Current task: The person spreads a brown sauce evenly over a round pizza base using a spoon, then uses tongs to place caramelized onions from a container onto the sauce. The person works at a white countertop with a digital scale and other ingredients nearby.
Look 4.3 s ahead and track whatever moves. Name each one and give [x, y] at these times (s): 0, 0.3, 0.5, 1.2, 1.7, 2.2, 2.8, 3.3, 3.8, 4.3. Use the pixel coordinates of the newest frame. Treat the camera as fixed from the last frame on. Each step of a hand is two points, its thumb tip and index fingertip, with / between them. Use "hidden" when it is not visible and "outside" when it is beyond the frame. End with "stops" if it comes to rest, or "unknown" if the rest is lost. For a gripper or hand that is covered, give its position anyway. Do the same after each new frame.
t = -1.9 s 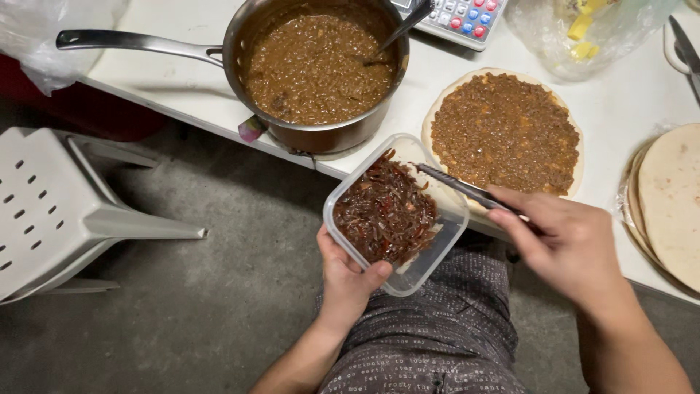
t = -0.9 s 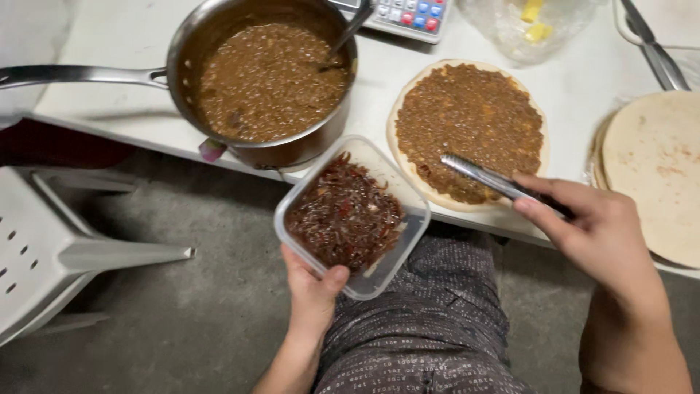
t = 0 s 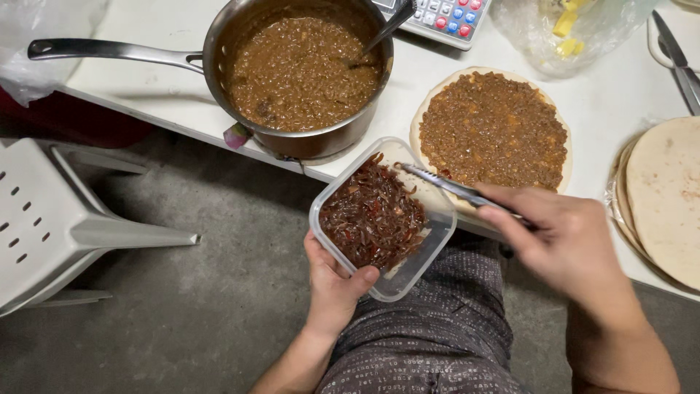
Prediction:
clear plastic container of caramelized onions: [382, 219] [364, 215] [362, 215] [368, 215] stops
metal tongs: [462, 193] [506, 178] [490, 183] [486, 194] [431, 191] [505, 167] [491, 153] [444, 195] [456, 186] [481, 145]
left hand: [378, 267]/[332, 216] [355, 265]/[319, 217] [350, 265]/[317, 217] [360, 265]/[322, 217] [368, 264]/[324, 213] [361, 264]/[321, 217] stops
right hand: [486, 212]/[485, 190] [522, 198]/[526, 177] [503, 197]/[506, 180] [502, 213]/[502, 187] [445, 211]/[446, 190] [521, 185]/[523, 162] [502, 169]/[511, 154] [462, 214]/[461, 190] [476, 204]/[470, 181] [495, 156]/[497, 144]

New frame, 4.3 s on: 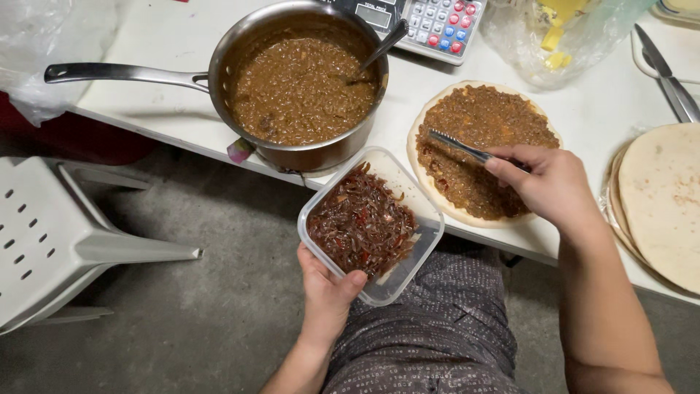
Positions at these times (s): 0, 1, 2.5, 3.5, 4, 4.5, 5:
metal tongs: [477, 154] [430, 198] [489, 134] [482, 126] [502, 137] [438, 197] [442, 199]
right hand: [491, 164]/[492, 153] [442, 212]/[442, 194] [499, 151]/[507, 135] [486, 138]/[498, 115] [503, 168]/[518, 134] [461, 214]/[455, 192] [461, 211]/[455, 193]

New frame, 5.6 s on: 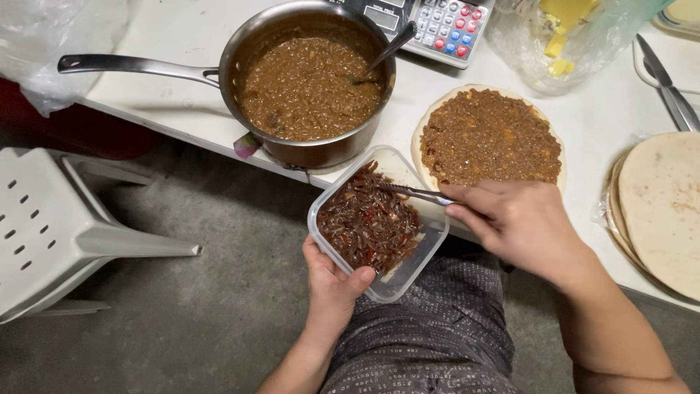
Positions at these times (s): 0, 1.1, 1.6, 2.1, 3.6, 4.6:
metal tongs: [434, 197] [496, 129] [458, 205] [437, 206] [499, 128] [443, 196]
left hand: [369, 268]/[328, 220] [366, 269]/[328, 224] [367, 267]/[328, 221] [370, 267]/[328, 221] [364, 257]/[334, 216] [379, 262]/[341, 215]
right hand: [448, 209]/[446, 191] [502, 144]/[511, 129] [471, 226]/[474, 193] [450, 224]/[465, 220] [505, 142]/[520, 133] [454, 209]/[460, 200]

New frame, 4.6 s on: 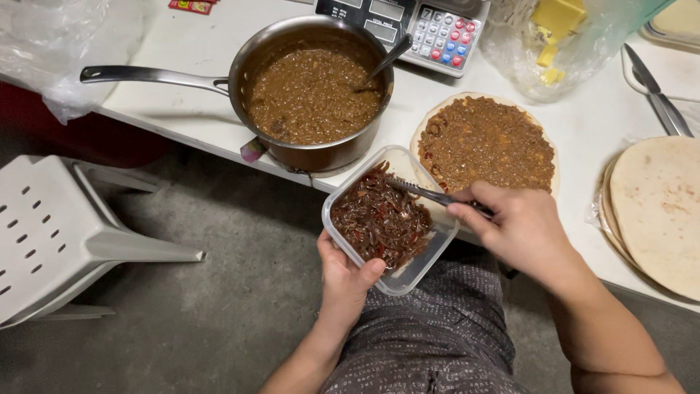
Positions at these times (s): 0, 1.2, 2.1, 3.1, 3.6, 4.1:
metal tongs: [441, 198] [496, 131] [492, 131] [442, 201] [520, 152] [503, 123]
right hand: [452, 210]/[457, 202] [500, 139]/[512, 137] [495, 142]/[507, 139] [450, 213]/[458, 204] [537, 168]/[541, 162] [509, 132]/[517, 132]

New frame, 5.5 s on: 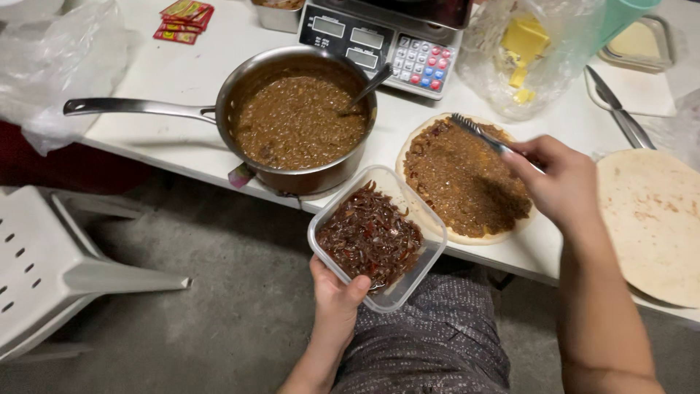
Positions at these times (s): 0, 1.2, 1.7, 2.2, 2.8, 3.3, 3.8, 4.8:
metal tongs: [495, 144] [436, 218] [502, 177] [490, 137] [490, 138] [496, 138] [490, 213] [468, 225]
left hand: [365, 276]/[334, 238] [373, 279]/[338, 237] [366, 274]/[337, 240] [363, 276]/[337, 241] [365, 272]/[337, 241] [363, 272]/[338, 239] [361, 269]/[342, 238] [382, 287]/[342, 241]
right hand: [505, 159]/[513, 151] [446, 233]/[457, 227] [520, 197]/[524, 187] [495, 147]/[508, 144] [495, 148]/[510, 143] [500, 149]/[512, 144] [503, 239]/[510, 210] [490, 240]/[492, 228]

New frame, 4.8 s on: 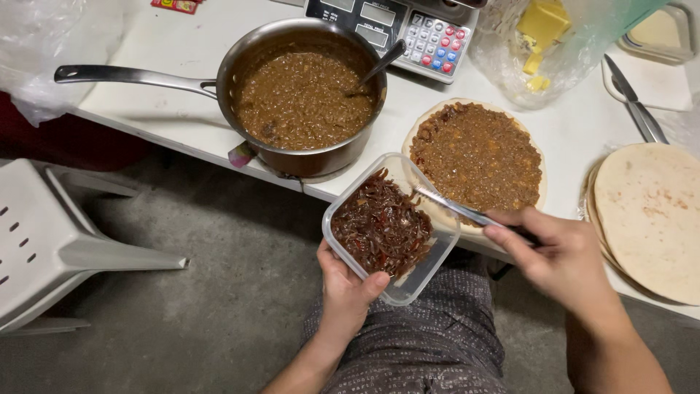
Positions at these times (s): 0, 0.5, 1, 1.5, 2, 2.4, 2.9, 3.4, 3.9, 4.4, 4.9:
metal tongs: [472, 216] [525, 132] [506, 133] [511, 131] [462, 218] [469, 218] [532, 143] [517, 135] [513, 135] [519, 134] [465, 217]
left hand: [382, 274]/[343, 227] [371, 271]/[338, 230] [369, 267]/[336, 228] [371, 268]/[339, 227] [381, 269]/[345, 225] [381, 269]/[347, 225] [370, 267]/[339, 230] [371, 267]/[340, 229] [371, 266]/[339, 229] [371, 267]/[341, 229] [380, 271]/[344, 226]
right hand: [494, 232]/[496, 219] [533, 145]/[541, 139] [506, 141]/[520, 139] [514, 139]/[526, 134] [480, 234]/[489, 223] [491, 231]/[493, 223] [543, 159]/[550, 154] [520, 145]/[533, 145] [517, 147]/[532, 146] [525, 147]/[537, 142] [487, 234]/[495, 223]

